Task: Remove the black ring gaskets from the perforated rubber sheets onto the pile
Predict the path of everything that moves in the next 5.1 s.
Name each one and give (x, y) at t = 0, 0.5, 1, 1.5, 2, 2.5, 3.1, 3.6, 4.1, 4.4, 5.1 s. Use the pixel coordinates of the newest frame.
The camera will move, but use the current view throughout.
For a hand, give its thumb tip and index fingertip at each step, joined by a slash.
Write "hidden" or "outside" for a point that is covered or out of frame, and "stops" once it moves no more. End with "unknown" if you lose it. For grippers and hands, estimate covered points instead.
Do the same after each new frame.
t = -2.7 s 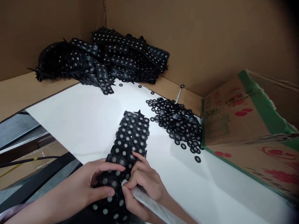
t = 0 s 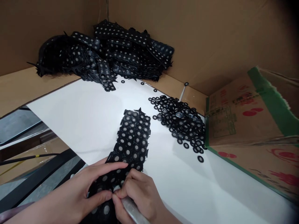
black perforated rubber sheet: (122, 167) (122, 169) (123, 170) (121, 170) (120, 171) (118, 172) (119, 170) (118, 169) (120, 167) (122, 159) (139, 159)
silver pen-shaped pick tool: (133, 212) (134, 213) (165, 212) outside outside (158, 222) outside outside (180, 210) (180, 191) (224, 186)
right hand: (119, 192)/(119, 205) (107, 202)/(114, 199) (123, 198)/(129, 204) (118, 203)/(118, 210) (105, 202)/(112, 210) (113, 203)/(126, 217) (108, 201)/(115, 214) (90, 212)/(105, 214) (144, 184)/(136, 171) (151, 165)/(141, 165) (189, 152)/(178, 148)

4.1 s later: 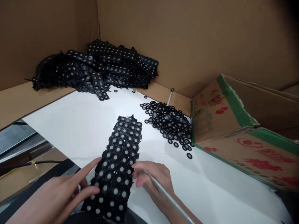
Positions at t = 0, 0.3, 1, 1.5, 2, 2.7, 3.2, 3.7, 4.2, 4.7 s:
black perforated rubber sheet: (117, 169) (119, 162) (133, 160) (133, 162) (134, 163) (144, 161) (142, 164) stops
silver pen-shaped pick tool: (167, 196) (169, 182) (205, 174) (185, 178) (185, 178) (189, 174) (190, 177) (187, 177) (191, 177) (189, 181)
left hand: (98, 176)/(103, 158) (128, 128)/(128, 118) (151, 140)/(158, 144) (151, 141)/(157, 145) (153, 144)/(159, 145) (154, 144)/(155, 133) (158, 149)/(162, 145) (159, 151)/(163, 146) (158, 158)/(164, 143) (157, 153)/(162, 140)
right hand: (137, 179)/(130, 170) (143, 163)/(136, 165) (176, 149)/(167, 147) (161, 157)/(170, 160) (161, 156)/(166, 160) (168, 155)/(175, 160) (169, 157)/(174, 162) (166, 156)/(171, 161) (167, 155)/(173, 162) (164, 160)/(172, 166)

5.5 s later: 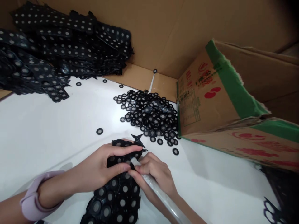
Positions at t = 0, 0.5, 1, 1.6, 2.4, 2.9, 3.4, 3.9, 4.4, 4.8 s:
black perforated rubber sheet: (117, 185) (120, 184) (117, 185) (117, 185) (120, 187) (120, 191) (118, 187) (115, 190) (116, 191) (117, 192)
silver pen-shaped pick tool: (161, 194) (172, 198) (198, 203) (183, 206) (166, 204) (165, 204) (184, 205) (189, 222) (181, 223) (166, 218)
left hand: (131, 162)/(144, 147) (137, 160)/(140, 146) (135, 158)/(138, 143) (135, 166)/(139, 142) (137, 170)/(143, 146) (139, 175)/(145, 150) (134, 172)/(138, 151) (132, 171)/(135, 154) (130, 174)/(135, 149) (134, 178)/(136, 150)
right hand: (132, 168)/(138, 179) (144, 160)/(148, 173) (153, 164)/(160, 180) (143, 167)/(149, 181) (136, 165)/(140, 177) (131, 168)/(137, 176) (143, 166)/(150, 181) (147, 177)/(158, 198) (141, 180)/(151, 200) (136, 179)/(142, 198)

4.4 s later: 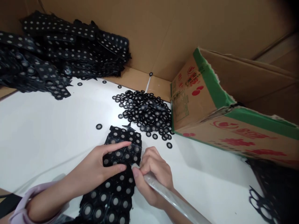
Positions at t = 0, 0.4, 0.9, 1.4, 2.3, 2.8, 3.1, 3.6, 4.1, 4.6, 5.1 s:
black perforated rubber sheet: (114, 178) (115, 177) (116, 177) (117, 179) (117, 180) (114, 180) (114, 181) (113, 180) (113, 180) (112, 179) (107, 179)
silver pen-shaped pick tool: (171, 197) (158, 196) (149, 195) (177, 195) (173, 199) (171, 206) (159, 206) (158, 208) (152, 205) (145, 201) (150, 210)
left hand: (128, 162)/(132, 142) (130, 166)/(133, 142) (129, 163)/(133, 146) (127, 162)/(128, 146) (125, 172)/(125, 153) (123, 174)/(123, 154) (124, 186)/(123, 169) (122, 184)/(128, 169) (123, 183)/(127, 166) (125, 178)/(129, 163) (115, 169)/(117, 160)
right hand: (137, 166)/(145, 181) (132, 166)/(138, 181) (127, 166)/(129, 176) (136, 163)/(143, 177) (135, 174)/(144, 189) (138, 184)/(151, 200) (132, 183)/(142, 201) (133, 184)/(143, 202) (130, 182)/(137, 199) (121, 176)/(129, 188) (126, 192)/(134, 212)

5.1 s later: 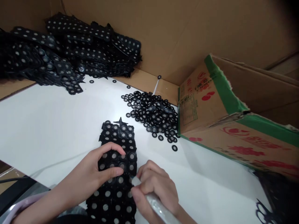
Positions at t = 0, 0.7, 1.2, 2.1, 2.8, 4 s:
black perforated rubber sheet: (114, 173) (116, 171) (118, 170) stops
silver pen-shaped pick tool: (157, 205) (172, 195) (168, 196) (173, 186) (163, 195) (181, 183)
left hand: (122, 165)/(125, 156) (124, 168)/(128, 158) (127, 167)/(130, 158) (126, 169)/(132, 155) (126, 175)/(130, 147) (124, 171)/(128, 145)
right hand: (133, 186)/(141, 205) (136, 177)/(141, 184) (135, 172)/(141, 186) (131, 169)/(139, 179) (133, 175)/(142, 188) (138, 162)/(138, 164)

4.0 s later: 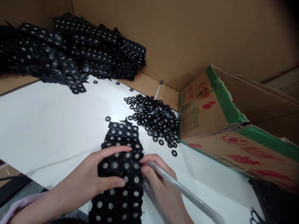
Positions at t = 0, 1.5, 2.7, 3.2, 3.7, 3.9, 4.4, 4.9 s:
silver pen-shaped pick tool: (183, 189) (161, 212) (162, 217) (151, 216) (168, 214) (160, 213) outside (158, 223)
left hand: (126, 175)/(130, 148) (126, 179)/(130, 168) (126, 191)/(132, 161) (128, 191)/(136, 165) (121, 177)/(123, 161) (124, 193)/(125, 175) (120, 186)/(122, 173) (119, 189)/(121, 174)
right hand: (140, 166)/(140, 168) (132, 183)/(143, 197) (140, 182)/(149, 208) (134, 181)/(141, 207) (136, 173)/(143, 194) (129, 178)/(137, 196) (144, 185)/(155, 214) (135, 188)/(144, 215)

